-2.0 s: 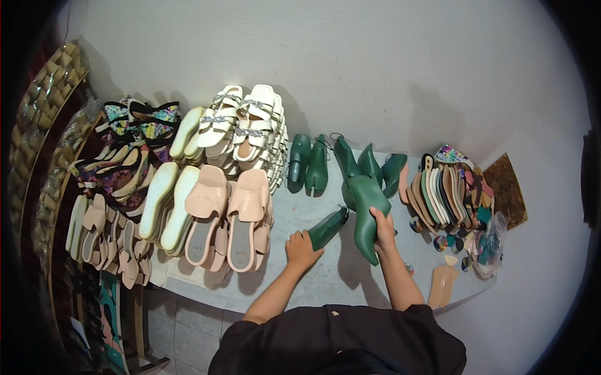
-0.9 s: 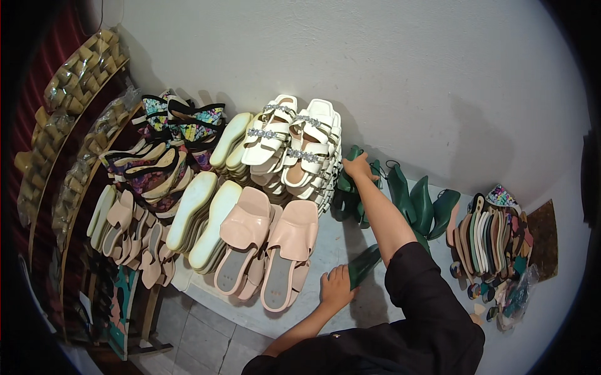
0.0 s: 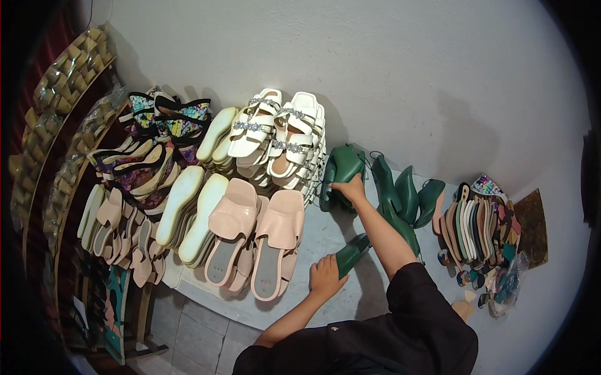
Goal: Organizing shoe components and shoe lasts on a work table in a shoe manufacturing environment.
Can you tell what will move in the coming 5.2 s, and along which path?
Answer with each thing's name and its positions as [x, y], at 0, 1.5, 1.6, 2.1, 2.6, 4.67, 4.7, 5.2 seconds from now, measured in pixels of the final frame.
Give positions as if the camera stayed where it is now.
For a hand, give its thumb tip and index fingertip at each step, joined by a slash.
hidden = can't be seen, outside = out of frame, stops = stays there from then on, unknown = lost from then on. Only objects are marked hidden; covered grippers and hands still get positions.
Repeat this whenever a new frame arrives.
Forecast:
green plastic shoe last: hidden [338, 264] [332, 269] [345, 256] [346, 271] [336, 270] [336, 270] [319, 248]
green plastic shoe last: [346, 167] [372, 244] [370, 253] [379, 295] [385, 295] [363, 280] [364, 280] [347, 257]
right hand: [331, 185]/[355, 174] [384, 262]/[387, 233] [385, 268]/[384, 243] [376, 312]/[388, 290] [383, 284]/[401, 275] [355, 292]/[371, 276] [350, 295]/[370, 277] [329, 280]/[352, 255]

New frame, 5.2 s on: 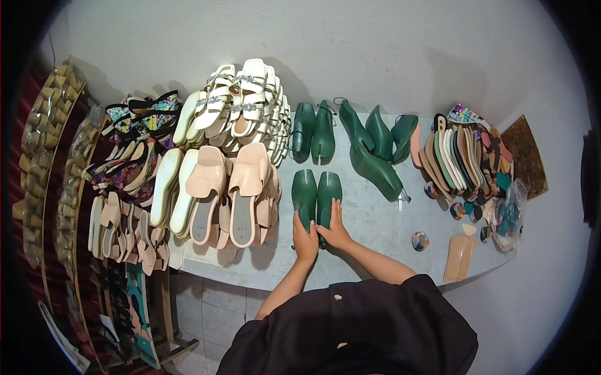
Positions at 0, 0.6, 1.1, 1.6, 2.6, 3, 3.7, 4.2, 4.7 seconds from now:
green plastic shoe last: [303, 200] [298, 186] stops
green plastic shoe last: [329, 202] [322, 189] stops
green plastic shoe last: [377, 172] [377, 172] [374, 174] [358, 192] [354, 196] stops
green plastic shoe last: [302, 131] [302, 131] [302, 131] [302, 131] [305, 123] [301, 118] [310, 106] [280, 106] [280, 106]
green plastic shoe last: [323, 133] [323, 133] [323, 133] [323, 133] [323, 137] [324, 142] [331, 74] [309, 111] [303, 131]
left hand: [311, 224]/[296, 213] [307, 212]/[293, 199] [318, 236]/[311, 224] [350, 236]/[347, 222] [310, 165]/[295, 152] [311, 152]/[294, 143] [330, 144]/[318, 139] [329, 167]/[316, 160] [341, 206]/[309, 182]
right hand: [317, 228]/[334, 200] [343, 190]/[364, 169] [374, 196]/[393, 183] [361, 217]/[372, 201] [333, 126]/[320, 119] [330, 122]/[325, 121] [345, 93]/[352, 80] [310, 114]/[323, 117] [305, 127]/[318, 124]

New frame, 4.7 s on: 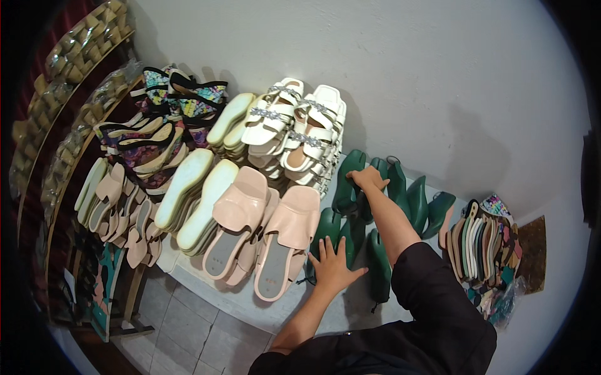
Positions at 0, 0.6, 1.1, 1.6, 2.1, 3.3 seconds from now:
green plastic shoe last: [377, 173] [381, 180] [368, 178] [365, 184] stops
green plastic shoe last: [416, 203] [416, 203] [416, 203] [416, 203] [415, 203] [408, 238]
left hand: [365, 272]/[341, 238] [345, 272]/[320, 245] [345, 271]/[321, 246] [346, 266]/[318, 241] [384, 294]/[373, 266] [379, 294]/[372, 265]
right hand: [351, 176]/[363, 177] [363, 185]/[387, 177] [348, 194]/[370, 192] [386, 214]/[386, 205] [410, 227]/[419, 217] [421, 255]/[424, 236]

